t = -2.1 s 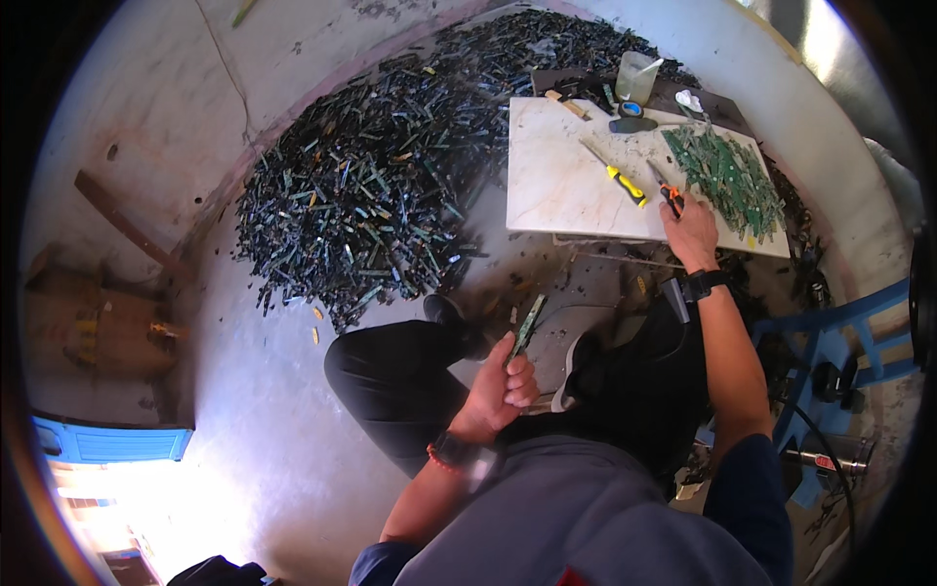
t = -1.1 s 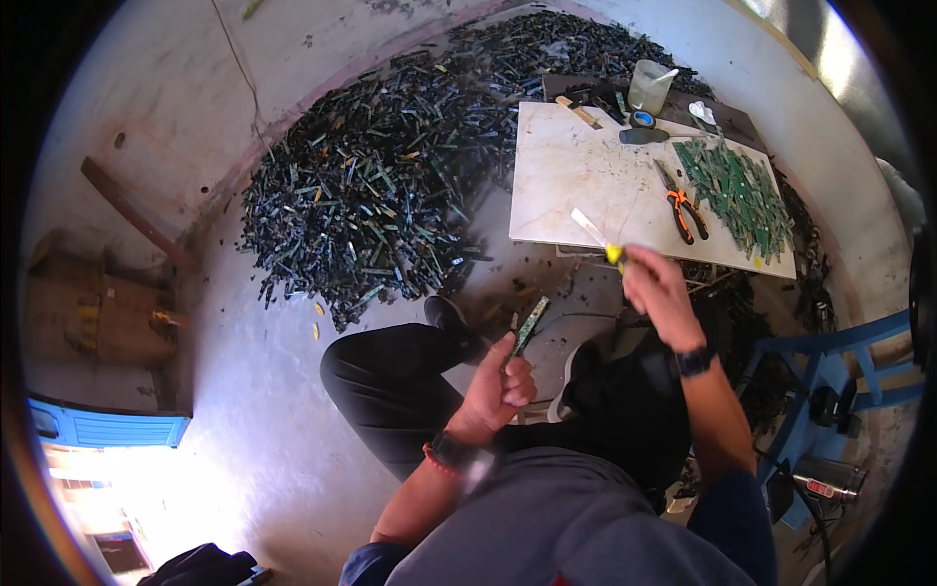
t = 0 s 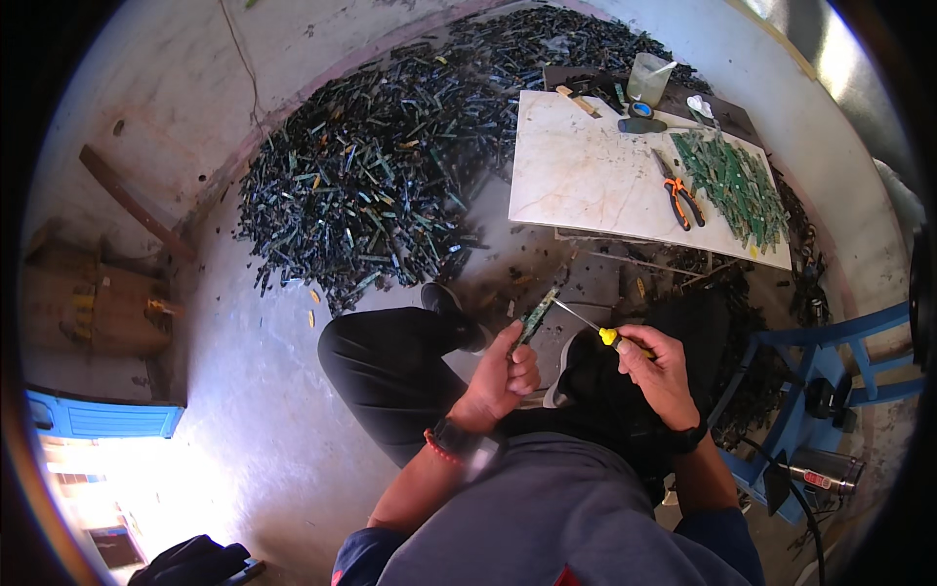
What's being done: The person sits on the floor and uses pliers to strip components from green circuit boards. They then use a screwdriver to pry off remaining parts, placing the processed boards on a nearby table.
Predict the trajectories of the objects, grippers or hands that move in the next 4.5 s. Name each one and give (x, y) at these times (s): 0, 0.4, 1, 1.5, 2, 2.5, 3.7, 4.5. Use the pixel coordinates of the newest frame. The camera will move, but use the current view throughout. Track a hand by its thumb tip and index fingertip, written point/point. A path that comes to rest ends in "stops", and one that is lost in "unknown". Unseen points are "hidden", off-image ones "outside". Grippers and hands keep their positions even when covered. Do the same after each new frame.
yellow and black screwdriver: (605, 334) (611, 322) (593, 302) (630, 329) (667, 329) (666, 323) (668, 329) (647, 321)
narrow green circuit board: (536, 316) (539, 319) (556, 357) (565, 340) (607, 302) (615, 294) (610, 311) (599, 342)
left hand: (514, 323)/(508, 362) (518, 325)/(510, 364) (535, 340)/(526, 379) (518, 313)/(552, 362) (596, 311)/(615, 343) (619, 321)/(630, 340) (606, 326)/(617, 350) (578, 312)/(578, 338)
right hand: (621, 346)/(617, 337) (636, 327)/(619, 332) (593, 333)/(588, 340) (600, 353)/(601, 349) (631, 343)/(631, 338) (633, 335)/(634, 333) (640, 340)/(631, 342) (628, 351)/(623, 350)

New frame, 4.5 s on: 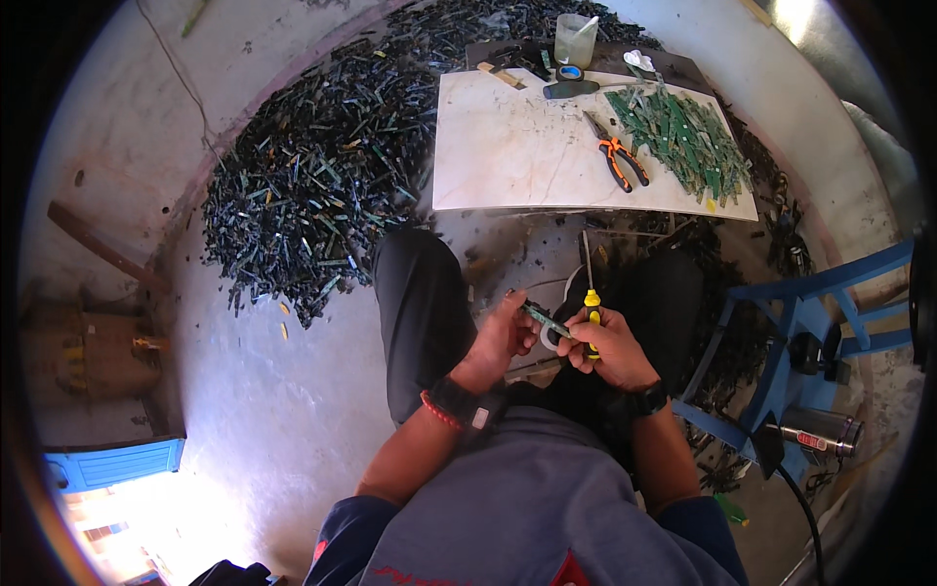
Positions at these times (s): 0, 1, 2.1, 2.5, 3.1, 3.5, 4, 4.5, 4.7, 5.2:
yellow and black screwdriver: (591, 294) (556, 327) (547, 344) (554, 323) (567, 319) (566, 322) (591, 316) (581, 262) (586, 218) (559, 144)
narrow green circuit board: (546, 321) (532, 342) (529, 342) (543, 300) (537, 300) (534, 305) (536, 311) (557, 303) (554, 259) (514, 181)
left hand: (521, 292)/(526, 319) (519, 305)/(526, 323) (514, 296)/(531, 329) (549, 326)/(545, 353) (555, 322)/(551, 354) (553, 324)/(549, 354) (546, 335)/(538, 368) (557, 332)/(548, 366) (548, 291)/(539, 321) (520, 202)/(518, 229)
right hand: (577, 328)/(572, 327) (554, 360)/(538, 358) (543, 370)/(549, 372) (553, 345)/(564, 346) (561, 339)/(574, 343) (564, 338)/(578, 340) (566, 334)/(562, 339) (567, 287)/(557, 282) (567, 245)/(559, 238) (552, 162)/(557, 160)

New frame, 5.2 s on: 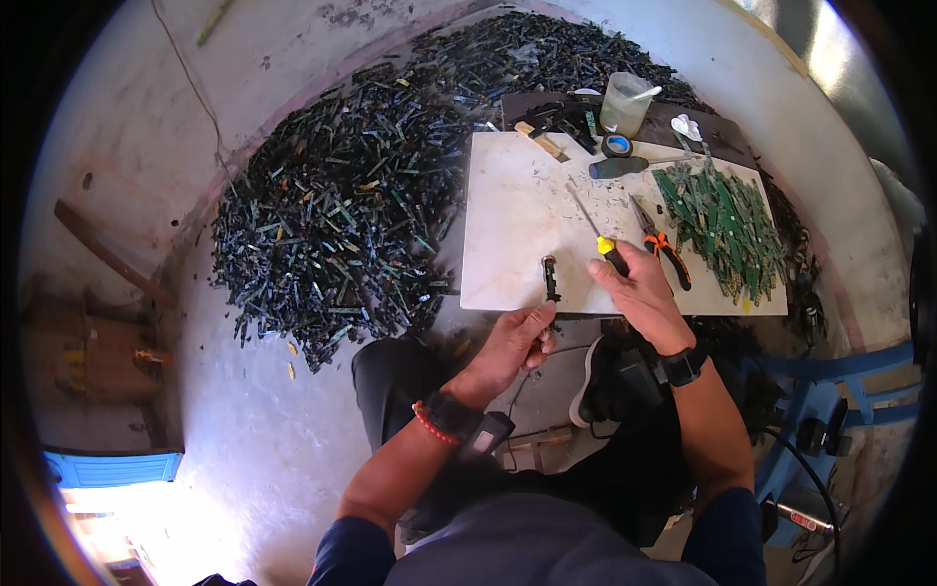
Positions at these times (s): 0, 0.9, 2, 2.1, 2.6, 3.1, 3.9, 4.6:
yellow and black screwdriver: (603, 242) (613, 254) (598, 279) (596, 281) (589, 278) (589, 269) (576, 276) (584, 276)
right hand: (594, 265)/(598, 258) (640, 247)/(644, 243) (617, 260)/(630, 264) (614, 261)/(627, 266) (605, 260)/(619, 264) (601, 245)/(616, 251) (582, 252)/(602, 260) (594, 251)/(613, 260)

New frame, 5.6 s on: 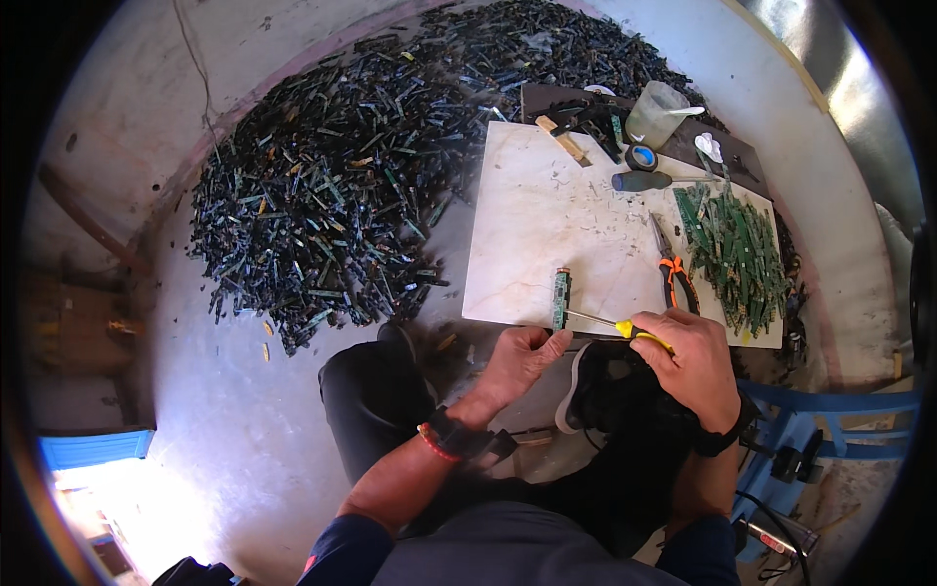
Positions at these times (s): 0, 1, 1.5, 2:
left hand: (570, 334)/(544, 366) (560, 332)/(538, 371) (543, 321)/(524, 353) (543, 319)/(527, 351)
right hand: (639, 344)/(642, 321) (641, 339)/(638, 323) (653, 321)/(644, 311) (633, 338)/(632, 320)

